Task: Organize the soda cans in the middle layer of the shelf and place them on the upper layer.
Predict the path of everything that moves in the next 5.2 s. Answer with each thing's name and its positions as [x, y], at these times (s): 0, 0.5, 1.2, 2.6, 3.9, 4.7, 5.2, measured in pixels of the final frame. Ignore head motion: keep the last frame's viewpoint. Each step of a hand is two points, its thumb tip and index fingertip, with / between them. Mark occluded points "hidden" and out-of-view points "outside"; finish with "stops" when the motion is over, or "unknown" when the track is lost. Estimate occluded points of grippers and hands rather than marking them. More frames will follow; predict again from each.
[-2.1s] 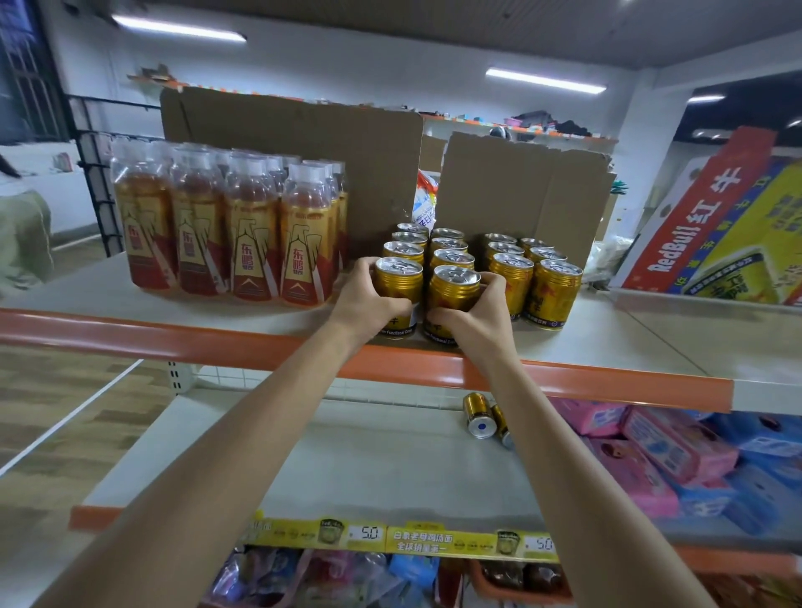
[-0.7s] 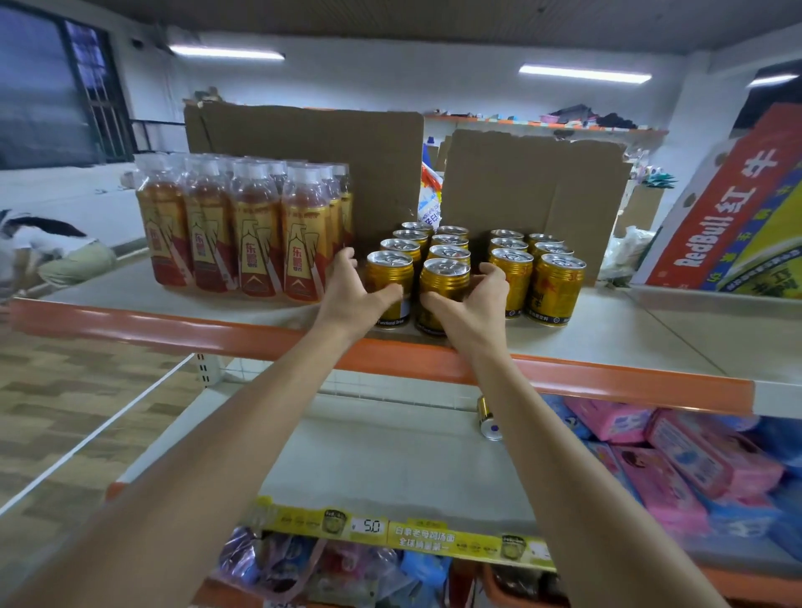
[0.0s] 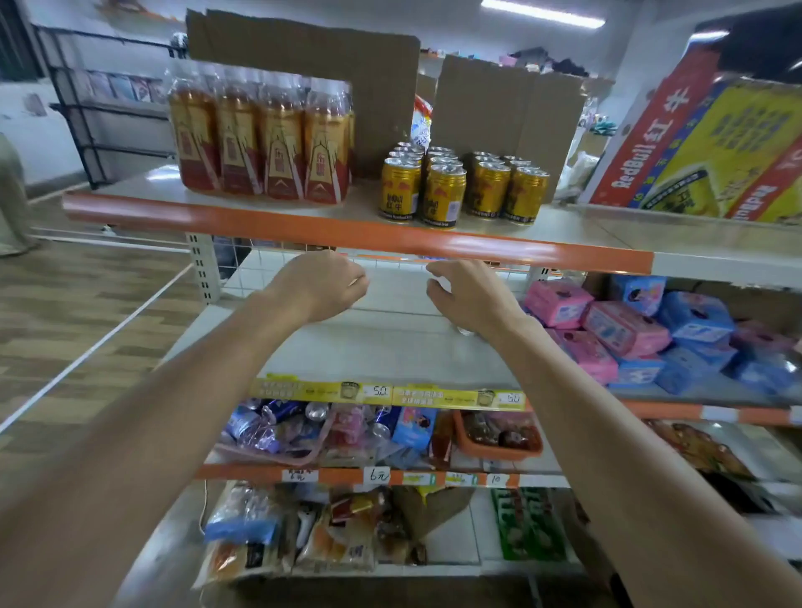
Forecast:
gold Red Bull can: [465, 317] [465, 317] [465, 317] [465, 317] [467, 308] [451, 325] [435, 329]
gold Red Bull can: [490, 324] [490, 324] [490, 324] [490, 324] [484, 314] [484, 350] [471, 350]
left hand: [365, 280]/[349, 293] [375, 394]/[360, 398] [410, 387]/[402, 390] [463, 333]/[450, 337] [471, 319]/[473, 320] [459, 321]/[442, 322] [443, 346]/[434, 323]
right hand: [435, 284]/[437, 283] [464, 407]/[460, 399] [497, 401]/[496, 393] [497, 349]/[496, 345] [483, 327]/[492, 311] [477, 353]/[492, 345] [463, 364]/[482, 340]

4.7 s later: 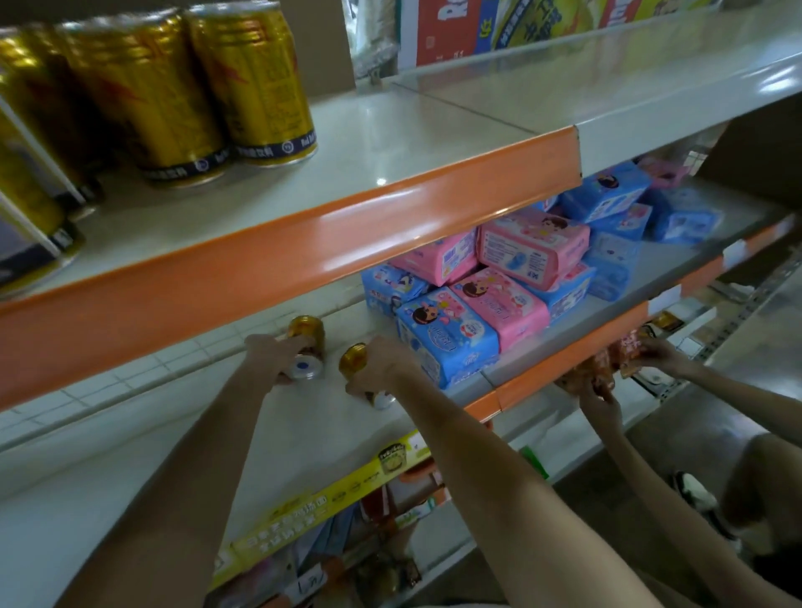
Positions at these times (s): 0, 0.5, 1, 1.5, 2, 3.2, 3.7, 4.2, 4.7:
gold Red Bull can: [305, 346] [267, 388] [270, 426] [270, 419] [264, 417] outside [9, 591] [90, 389] [77, 138]
gold Red Bull can: [363, 371] [340, 393] [326, 401] [328, 396] [326, 392] [223, 527] [190, 491] [293, 328] [345, 89]
left hand: [311, 339]/[289, 348] [291, 417]/[264, 376] [285, 457]/[260, 401] [296, 439]/[254, 402] [299, 428]/[249, 409] outside/[38, 583] [77, 604]/outside [156, 415]/[6, 293] [178, 101]/outside
right hand: [353, 388]/[373, 355] [337, 426]/[350, 368] [316, 445]/[326, 379] [314, 435]/[336, 379] [308, 429]/[329, 372] [163, 587]/[215, 474] [112, 559]/[170, 434] [162, 400]/[243, 256] [210, 141]/[253, 2]

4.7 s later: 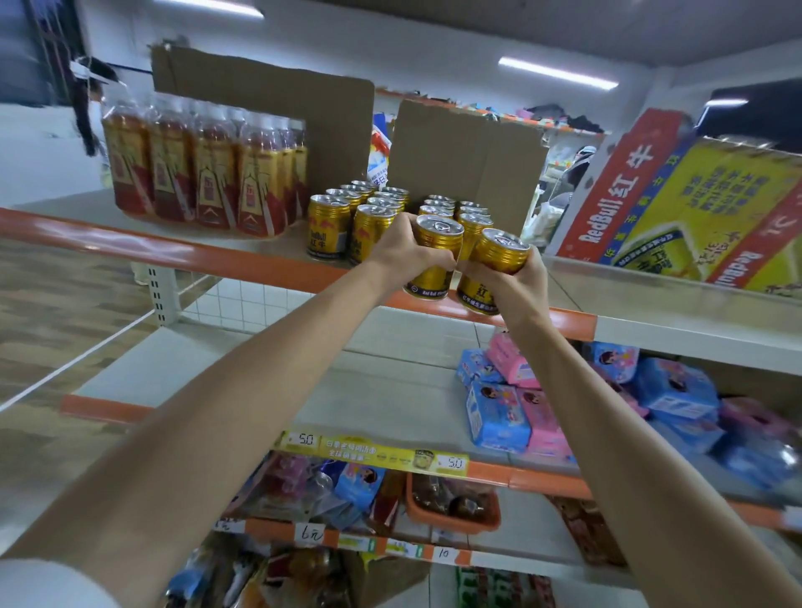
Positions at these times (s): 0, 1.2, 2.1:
gold Red Bull can: [493, 270] [478, 257] [471, 254]
left hand: [461, 263]/[429, 228] [457, 253]/[421, 217] [440, 246]/[433, 218]

